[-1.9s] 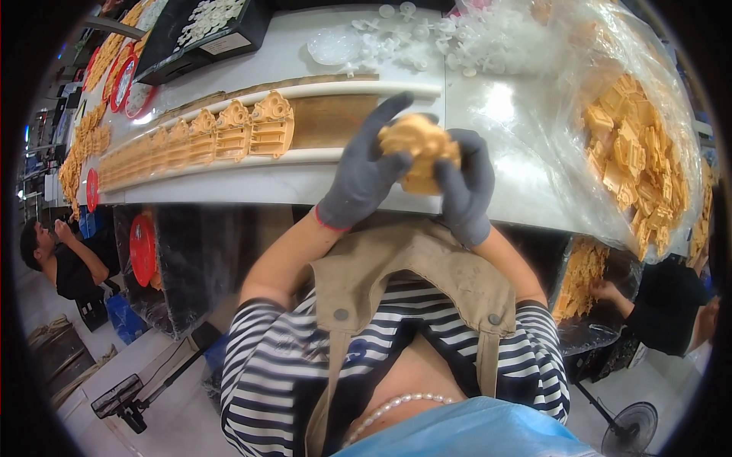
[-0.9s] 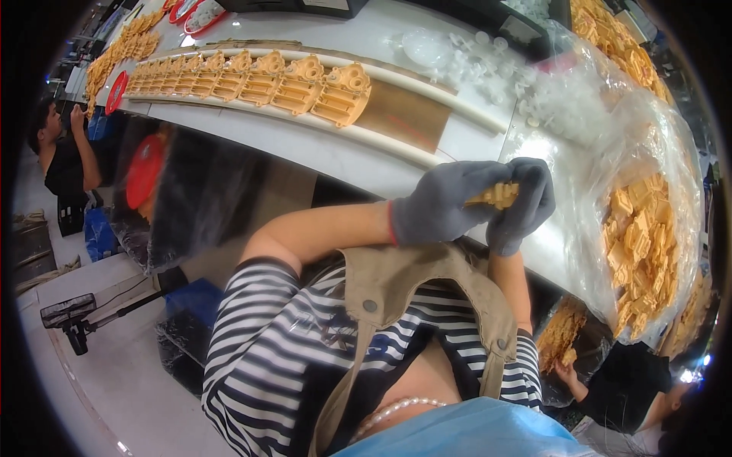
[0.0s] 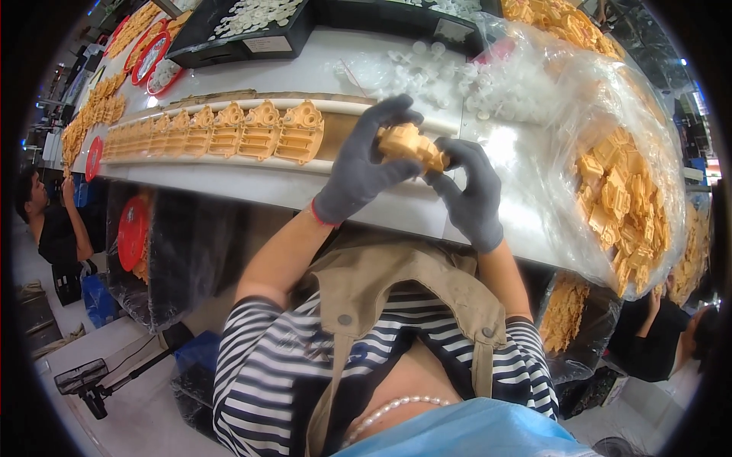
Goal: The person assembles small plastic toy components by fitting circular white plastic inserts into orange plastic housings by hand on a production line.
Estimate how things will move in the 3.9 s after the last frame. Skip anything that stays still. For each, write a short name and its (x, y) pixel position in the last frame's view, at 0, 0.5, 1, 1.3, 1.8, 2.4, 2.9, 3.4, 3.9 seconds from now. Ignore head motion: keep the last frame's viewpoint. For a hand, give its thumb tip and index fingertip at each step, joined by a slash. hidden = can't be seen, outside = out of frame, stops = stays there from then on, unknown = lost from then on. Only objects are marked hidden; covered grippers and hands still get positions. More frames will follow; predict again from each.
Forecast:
assembled orange plastic housing: (411, 147) (426, 131) hidden hidden hidden hidden hidden hidden hidden
open orange plastic housing: (260, 130) (260, 130) (260, 130) (260, 130) (260, 130) (260, 130) (285, 131) (283, 132) (257, 123)
open orange plastic housing: (225, 130) (225, 130) (225, 130) (225, 130) (225, 130) (225, 130) (246, 130) (247, 131) (226, 128)
open orange plastic housing: (198, 133) (198, 133) (198, 133) (198, 133) (198, 133) (198, 133) (213, 131) (213, 131) (198, 130)
left hand: (418, 159)/(408, 104) (414, 123)/(410, 86) (359, 108)/(349, 75) (298, 158)/(289, 137) (223, 162)/(211, 150) (157, 110)/(133, 119) (171, 119)/(156, 115) (169, 123)/(154, 118) (141, 123)/(125, 120)
right hand: (429, 172)/(439, 142) (437, 163)/(450, 126) (545, 4)/(540, 9) (573, 29)/(586, 28) (561, 12)/(560, 4) (302, 173)/(284, 139) (307, 185)/(288, 153) (305, 183)/(284, 153) (332, 128)/(325, 112)

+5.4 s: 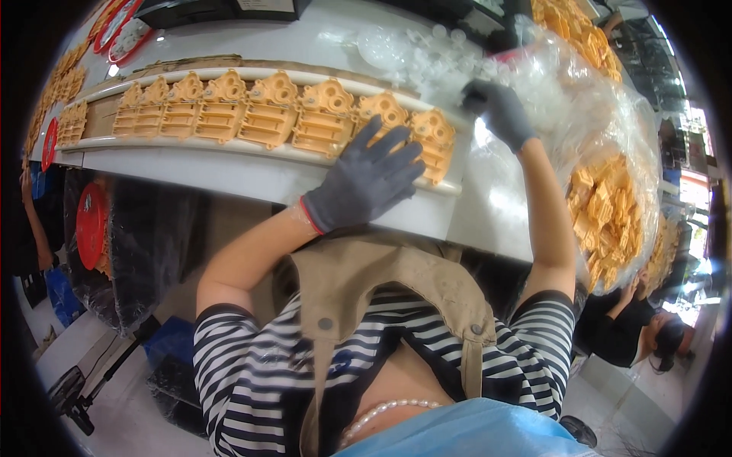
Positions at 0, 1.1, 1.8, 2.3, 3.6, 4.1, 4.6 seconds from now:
round white plastic insert: hidden hidden (457, 116) (443, 130) stops
left hand: (407, 188)/(419, 167) (409, 184)/(418, 162) (420, 201)/(437, 180) (416, 196)/(439, 175) (421, 201)/(436, 177) (422, 202)/(437, 178) (392, 197)/(407, 171)
right hand: (471, 98)/(468, 90) (397, 42)/(399, 35) (468, 117)/(465, 112) (461, 144)/(452, 132) (421, 47)/(417, 45) (418, 46)/(411, 42) (464, 88)/(450, 84)

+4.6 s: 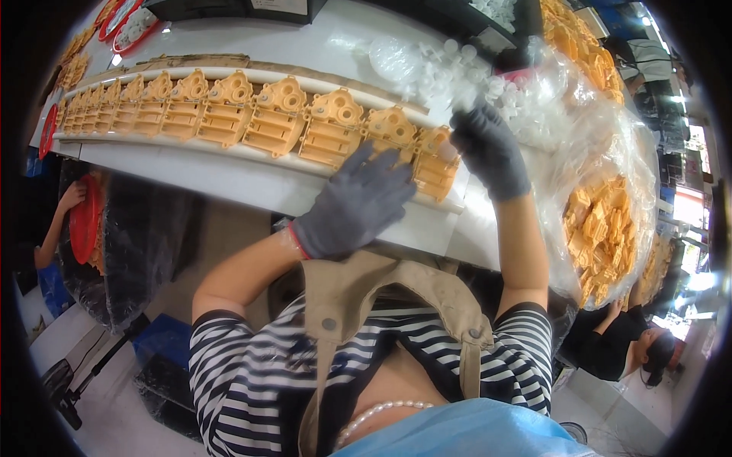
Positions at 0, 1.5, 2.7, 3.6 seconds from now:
round white plastic insert: (461, 104) (397, 133) stops
round white plastic insert: hidden hidden (448, 41) (338, 115)
left hand: (394, 213)/(412, 188) (392, 209)/(413, 179) (382, 217)/(397, 194) (351, 185)/(356, 156)
right hand: (474, 108)/(460, 103) (449, 85)/(453, 79) (453, 55)/(440, 48) (371, 124)/(354, 112)

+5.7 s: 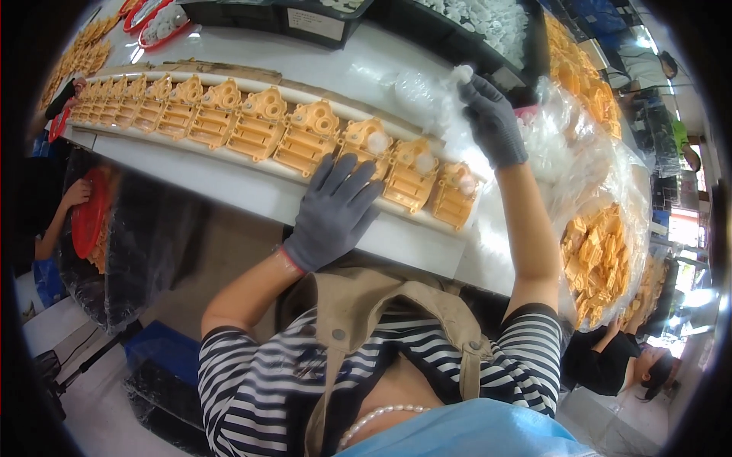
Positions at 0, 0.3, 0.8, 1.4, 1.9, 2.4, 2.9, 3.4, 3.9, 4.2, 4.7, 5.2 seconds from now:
round white plastic insert: (462, 75) (400, 102) (326, 116) (326, 116) (327, 116) (328, 116) (329, 116) (329, 116) (330, 120) stops
left hand: (371, 208)/(377, 185) (355, 202)/(355, 170) (339, 192)/(331, 154) (341, 190)/(334, 152) (342, 191)/(335, 153) (340, 191)/(335, 154) (341, 193)/(339, 158) (339, 191)/(333, 157) (342, 191)/(335, 159) (344, 188)/(338, 156) (339, 191)/(333, 163) (343, 186)/(335, 159)
right hand: (465, 80)/(456, 77) (413, 105)/(405, 101) (352, 118)/(352, 117) (338, 117)/(347, 111) (342, 114)/(334, 107) (322, 104)/(315, 95) (356, 97)/(342, 82) (447, 90)/(439, 85) (342, 112)/(334, 103) (347, 116)/(337, 107) (436, 105)/(439, 94) (483, 127)/(484, 110)

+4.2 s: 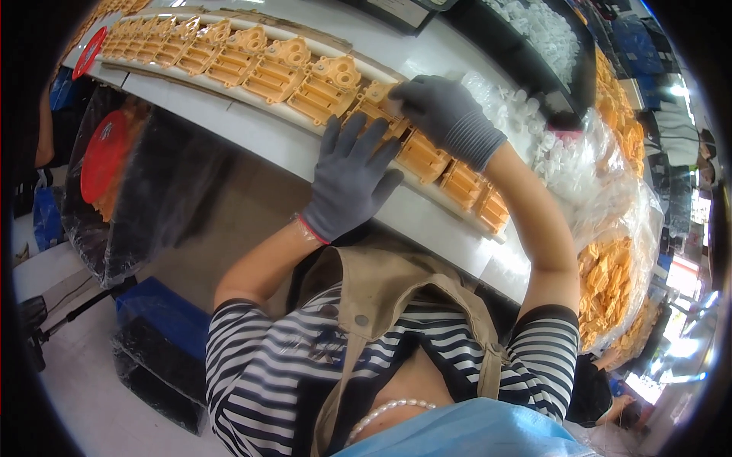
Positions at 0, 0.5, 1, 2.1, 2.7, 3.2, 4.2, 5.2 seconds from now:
round white plastic insert: hidden hidden hidden hidden (507, 83) (401, 86) (344, 79) (343, 80)
right hand: (406, 105)/(397, 93) (490, 112)/(494, 102) (522, 140)/(525, 125) (494, 95)/(487, 91) (503, 90)/(494, 84) (416, 89)/(409, 87) (375, 90)/(365, 81) (515, 96)/(510, 92)

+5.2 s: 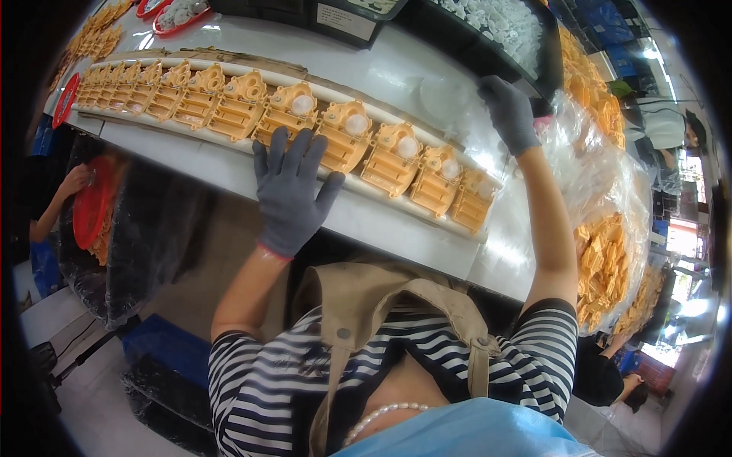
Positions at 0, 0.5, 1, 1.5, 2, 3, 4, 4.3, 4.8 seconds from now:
round white plastic insert: hidden hidden (456, 76) (378, 63) (250, 81) (254, 90) stops
round white plastic insert: hidden hidden hidden hidden hidden hidden hidden (443, 93) (481, 70)
left hand: (335, 173)/(320, 139) (338, 173)/(323, 139) (340, 173)/(324, 139) (325, 169)/(303, 134) (286, 145)/(250, 117) (283, 143)/(247, 113) unknown
right hand: (484, 92)/(479, 89) (455, 86)/(446, 82) (461, 83)/(456, 78) (390, 69)/(376, 66) (267, 77)/(265, 72) (478, 92)/(468, 79) (458, 86)/(450, 86) (449, 92)/(443, 85) (485, 79)/(477, 76)

